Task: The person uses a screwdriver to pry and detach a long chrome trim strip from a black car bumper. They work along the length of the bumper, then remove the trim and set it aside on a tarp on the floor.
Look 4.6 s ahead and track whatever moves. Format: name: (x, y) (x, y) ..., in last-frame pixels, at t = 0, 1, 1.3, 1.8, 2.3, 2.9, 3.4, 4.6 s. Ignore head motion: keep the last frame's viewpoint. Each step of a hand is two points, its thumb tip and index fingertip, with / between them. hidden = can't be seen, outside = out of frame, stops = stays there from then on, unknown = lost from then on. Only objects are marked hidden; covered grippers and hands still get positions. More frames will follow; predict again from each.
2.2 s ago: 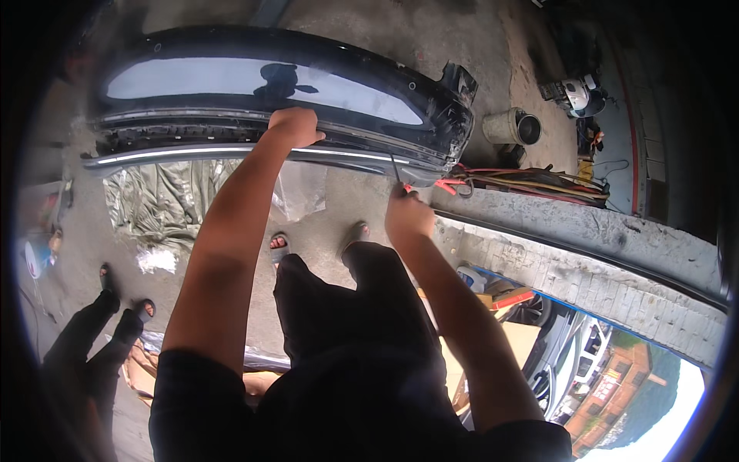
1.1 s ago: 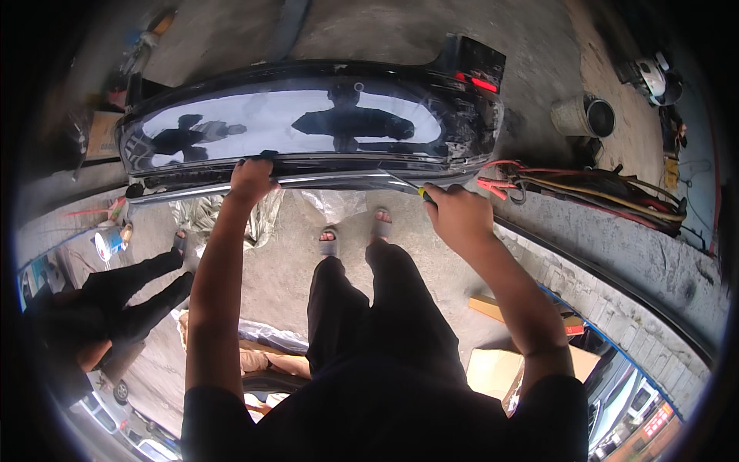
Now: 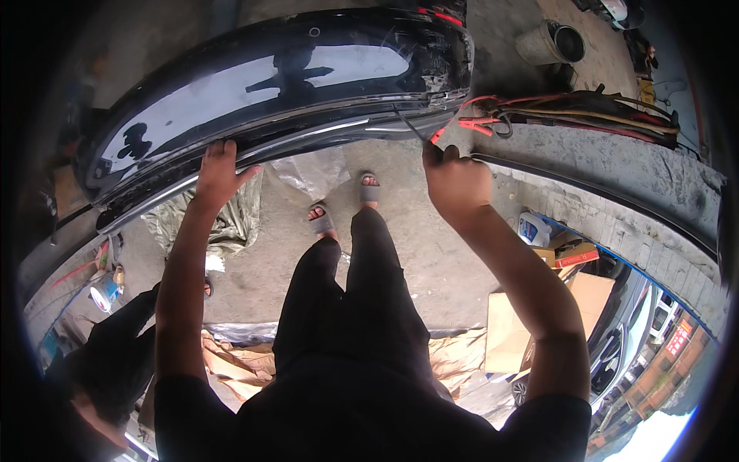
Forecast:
screwdriver with green and yellow handle: (424, 140) (420, 72) (438, 84) (397, 207) (374, 191) (371, 198) (385, 193) hidden
long chrome and black trim strip: (275, 146) (274, 155) (282, 165) (271, 144) (263, 129) (256, 112) (273, 116) (275, 124)
black car bumper: (271, 87) (270, 92) (274, 96) (269, 83) (261, 67) (262, 50) (272, 55) (263, 64)
left hand: (253, 166)/(232, 145) (252, 170)/(231, 155) (254, 182)/(233, 169) (246, 157)/(226, 146) (229, 156)/(214, 146) (223, 150)/(208, 145) (227, 151)/(214, 146) (231, 152)/(213, 151)
right hand: (440, 165)/(434, 145) (432, 66)/(423, 53) (451, 79)/(445, 67) (411, 230)/(408, 205) (383, 213)/(382, 196) (367, 224)/(375, 202) (383, 217)/(390, 199) (371, 170)/(372, 166)

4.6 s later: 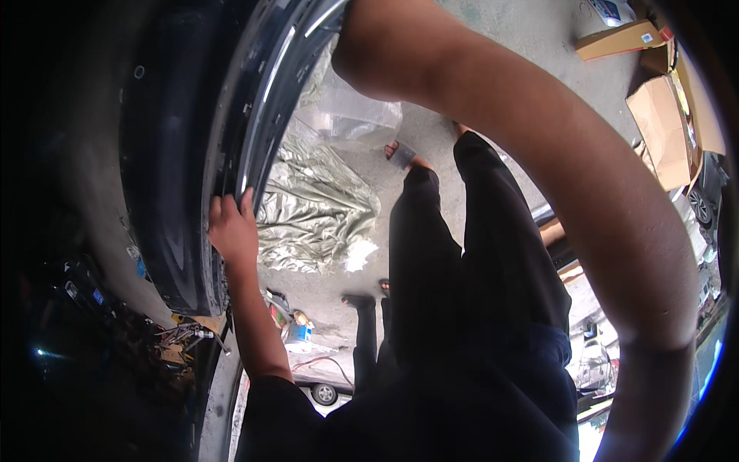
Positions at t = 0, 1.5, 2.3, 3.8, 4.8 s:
screwdriver with green and yellow handle: hidden (397, 76) (402, 69) (424, 69) outside
long chrome and black trim strip: (254, 127) (239, 116) (247, 128) (281, 123) (289, 104)
black car bumper: (179, 115) (168, 91) (173, 103) (205, 96) (222, 78)
left hand: (247, 191)/(232, 208) (263, 201)/(229, 202) (257, 197)/(226, 189) (277, 167)/(249, 167) (268, 157)/(247, 159)
right hand: (357, 64)/(361, 57) (406, 96)/(402, 71) (415, 86)/(407, 69) (433, 78)/(428, 65) outside

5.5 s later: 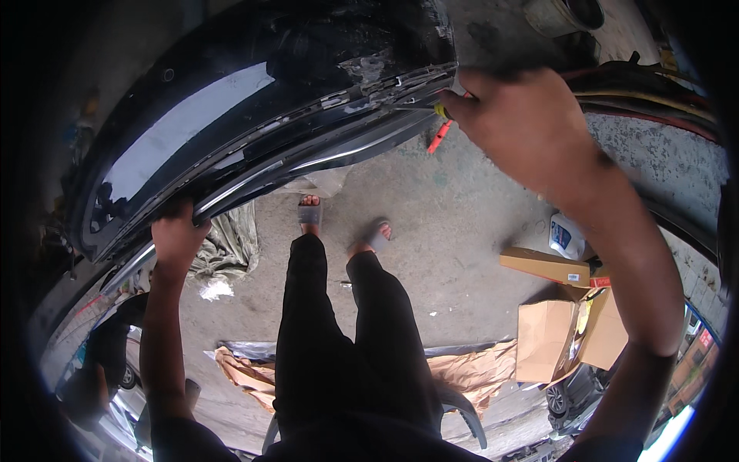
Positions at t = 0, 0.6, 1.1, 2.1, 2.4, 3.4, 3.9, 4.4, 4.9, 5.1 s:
screwdriver with green and yellow handle: (440, 111) (450, 88) (413, 30) (401, 51) (365, 24) (510, 149) (485, 139) (480, 120) (469, 108) (458, 101)
long chrome and black trim strip: (233, 188) (226, 194) (238, 208) (233, 195) (234, 204) (230, 181) (227, 183) (230, 183) (232, 185) (229, 191)
black car bumper: (208, 115) (204, 116) (221, 125) (211, 112) (217, 113) (215, 103) (214, 106) (217, 103) (215, 109) (209, 114)
left hand: (203, 221)/(189, 210) (201, 221)/(187, 205) (205, 228)/(195, 214) (198, 217)/(189, 201) (197, 228)/(188, 208) (193, 212)/(180, 201) (191, 213)/(179, 195) (194, 210)/(185, 191) (195, 212)/(185, 194) (192, 216)/(183, 200)
right hand: (490, 117)/(484, 111) (489, 97)/(470, 68) (397, 21)/outside (408, 41)/(430, 16) outside (537, 149)/(531, 154) (502, 160)/(499, 151) (493, 136)/(487, 123) (482, 118)/(477, 109) (476, 116)/(470, 104)

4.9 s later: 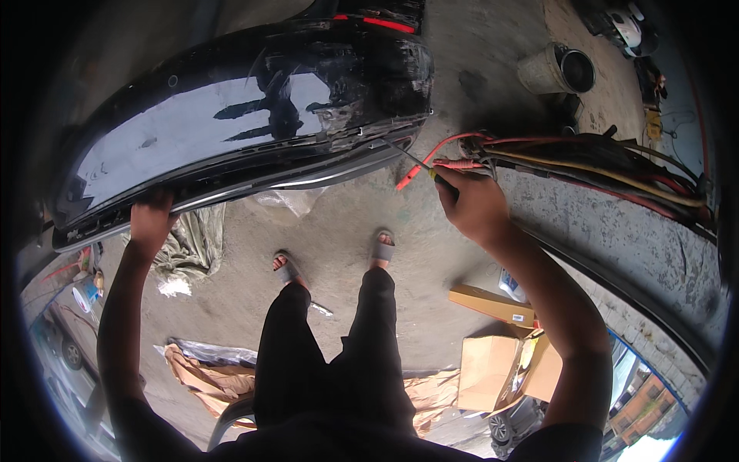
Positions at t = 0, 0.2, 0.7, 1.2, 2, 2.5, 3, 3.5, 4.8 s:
screwdriver with green and yellow handle: (431, 172) (423, 164) (411, 144) (423, 117) (418, 86) (419, 79) (422, 248) (330, 262) (324, 247)
long chrome and black trim strip: (211, 198) (208, 202) (212, 196) (214, 197) (199, 208) (191, 218) (195, 205) (189, 172) (185, 166)
black car bumper: (208, 121) (201, 124) (207, 115) (203, 112) (198, 124) (196, 137) (196, 127) (165, 105) (158, 104)
left hand: (174, 216)/(168, 199) (171, 220)/(165, 203) (179, 213)/(172, 196) (177, 216)/(171, 193) (166, 231)/(161, 203) (163, 234)/(156, 212) (170, 218)/(159, 202) (164, 201)/(155, 183) (163, 200)/(152, 182)
right hand: (441, 183)/(438, 173) (435, 180)/(433, 168) (422, 150)/(419, 147) (431, 114)/(427, 106) (421, 83)/(413, 85) (425, 67)/(427, 68) (437, 257)/(433, 247) (336, 285)/(341, 265) (330, 264)/(329, 251)

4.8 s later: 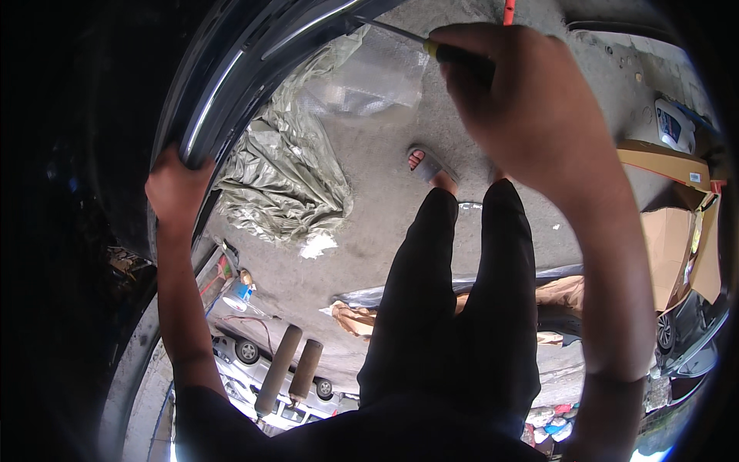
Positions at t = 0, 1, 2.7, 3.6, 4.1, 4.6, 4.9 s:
screwdriver with green and yellow handle: (430, 46) hidden (373, 63) (382, 95) (447, 100) (450, 26) (445, 24)
long chrome and black trim strip: (210, 106) (205, 110) (225, 95) (198, 96) (191, 95) (195, 101) (201, 95)
black car bumper: (133, 81) (117, 124) (149, 69) (132, 50) (129, 64) (134, 68) (137, 66)
left hand: (205, 155)/(181, 148) (206, 146)/(182, 140) (214, 148)/(189, 142) (199, 158)/(178, 146) (187, 156)/(165, 150) (189, 157)/(169, 148) (192, 149)/(169, 144)
right hand: (459, 70)/(446, 54) (466, 22)/(467, 45) (391, 102)/(393, 84) (378, 114)/(388, 86) (448, 136)/(455, 98) (475, 64)/(461, 49) (463, 59)/(451, 32)

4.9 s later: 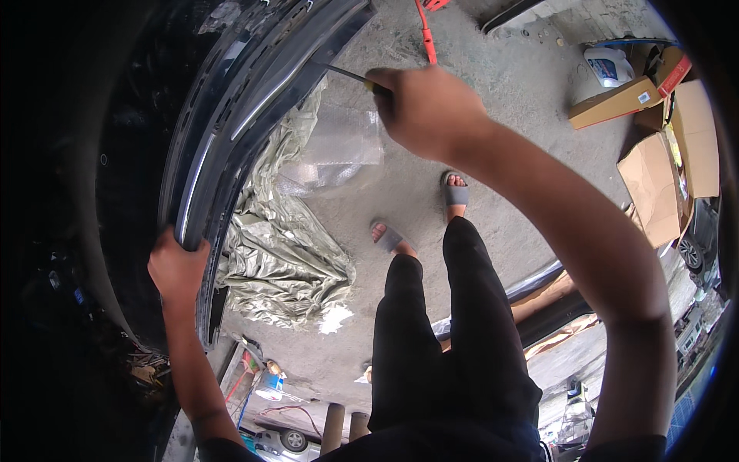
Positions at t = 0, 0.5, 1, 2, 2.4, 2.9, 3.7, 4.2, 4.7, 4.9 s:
screwdriver with green and yellow handle: (368, 82) (359, 113) (408, 55) (372, 62) (341, 64) (350, 75) (342, 107) (321, 114) (364, 95) (388, 35)
long chrome and black trim strip: (196, 191) (180, 193) (180, 197) (194, 209) (189, 205) (197, 201) (157, 208) (145, 210) (153, 204) (160, 201)
black car bumper: (136, 167) (130, 151) (128, 156) (137, 159) (134, 139) (144, 145) (122, 130) (114, 135) stops
left hand: (199, 239)/(177, 237) (190, 253)/(168, 250) (188, 243)/(164, 241) (194, 242)/(171, 243) (193, 240)/(171, 240) (195, 237)/(173, 239) (175, 252)/(154, 250) (165, 261)/(143, 260) (175, 257)/(155, 259) (169, 252)/(148, 253)
right hand: (390, 104)/(375, 86) (365, 133)/(362, 106) (431, 80)/(420, 75) (394, 74)/(385, 61) (346, 95)/(347, 67) (361, 100)/(356, 78) (349, 129)/(348, 98) (322, 132)/(323, 103) (368, 109)/(366, 85) (403, 55)/(395, 47)

